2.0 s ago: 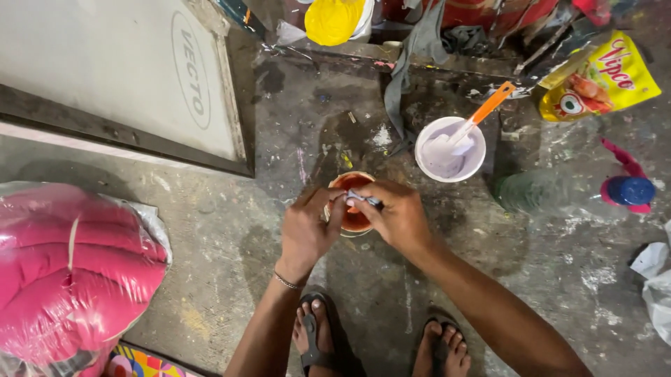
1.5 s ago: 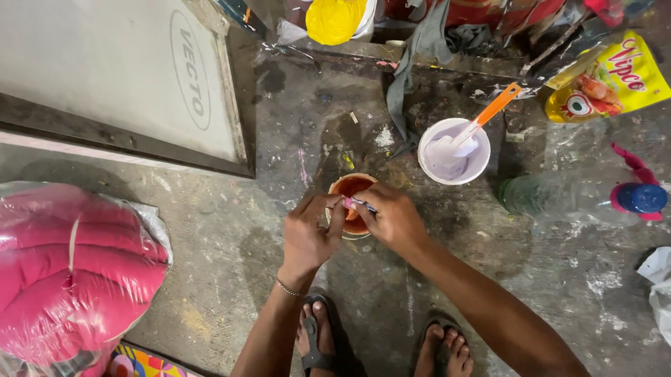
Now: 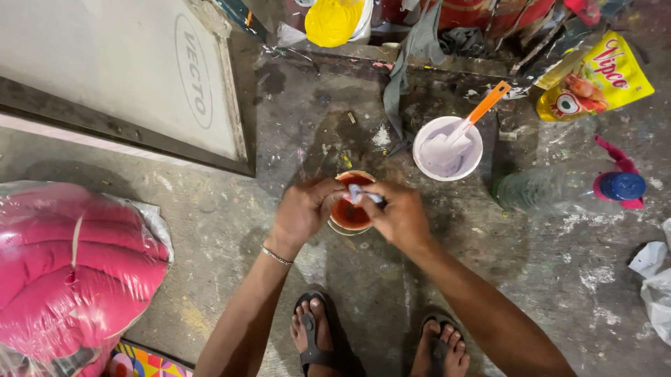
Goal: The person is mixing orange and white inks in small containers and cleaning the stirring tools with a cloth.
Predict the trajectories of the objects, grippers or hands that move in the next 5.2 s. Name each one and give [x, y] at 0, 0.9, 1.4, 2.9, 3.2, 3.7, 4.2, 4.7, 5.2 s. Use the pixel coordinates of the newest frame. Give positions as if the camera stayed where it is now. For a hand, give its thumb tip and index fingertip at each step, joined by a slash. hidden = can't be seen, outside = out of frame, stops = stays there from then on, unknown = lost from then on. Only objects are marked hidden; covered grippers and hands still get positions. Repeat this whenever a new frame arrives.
left hand: [347, 191]/[348, 193] [347, 189]/[341, 193] [347, 186]/[341, 189] [352, 190]/[347, 189] [354, 189]/[346, 192] [360, 187]/[351, 195] [365, 187]/[358, 190] [356, 186]/[352, 194] [354, 187]/[352, 192]

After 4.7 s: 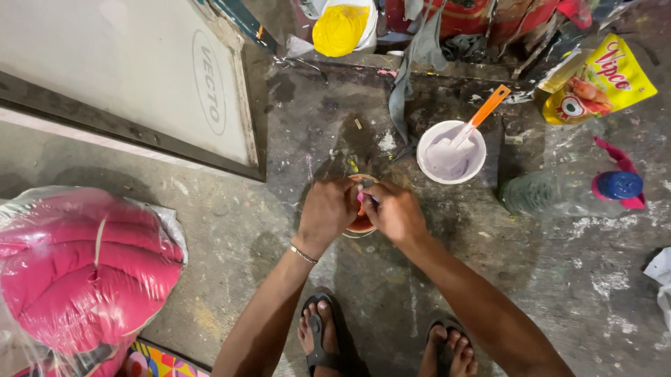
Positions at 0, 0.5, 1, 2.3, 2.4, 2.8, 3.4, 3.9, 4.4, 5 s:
small grey-white cloth scrap: [367, 190] [364, 188] [365, 189] [388, 202] [389, 204] [366, 193] [357, 192] [359, 190] [365, 197] [385, 200]
left hand: [357, 188]/[354, 196] [355, 189]/[355, 194] [354, 190]/[355, 194] [349, 203]/[349, 196] [347, 195]/[347, 191] [350, 192]/[343, 196] [348, 192]/[341, 198] [348, 196]/[342, 201] [347, 190]/[340, 198] [353, 207]/[359, 199]
right hand: [366, 199]/[364, 194] [363, 201]/[365, 193] [365, 202]/[365, 195] [397, 206]/[394, 195] [399, 206]/[396, 198] [363, 201]/[359, 194] [356, 198]/[355, 196] [358, 202]/[359, 202] [366, 203]/[367, 202] [389, 194]/[390, 188]

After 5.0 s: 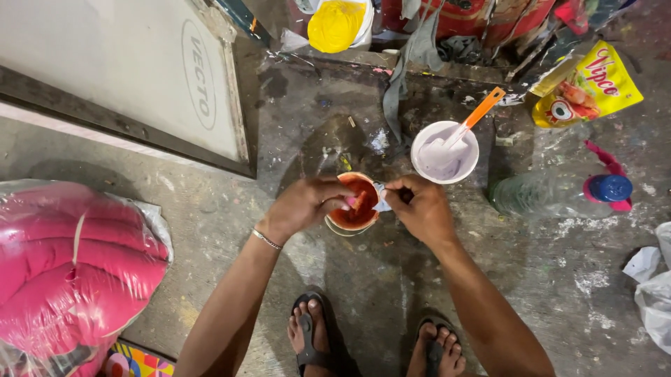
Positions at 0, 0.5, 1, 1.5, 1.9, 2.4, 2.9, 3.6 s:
small grey-white cloth scrap: [382, 199] [352, 192] [355, 192] [353, 189] [353, 184] [354, 182] [355, 183] [384, 196]
left hand: [351, 205]/[357, 198] [350, 186]/[345, 191] [351, 186]/[342, 196] [352, 183]/[339, 193] [351, 179]/[341, 191] [347, 179]/[337, 189] [350, 183]/[343, 188] [339, 202]/[347, 192]
right hand: [387, 193]/[387, 187] [354, 196]/[353, 193] [350, 201]/[351, 197] [351, 194]/[353, 188] [351, 197]/[349, 190] [349, 196]/[349, 186] [352, 198]/[350, 190] [396, 191]/[396, 190]

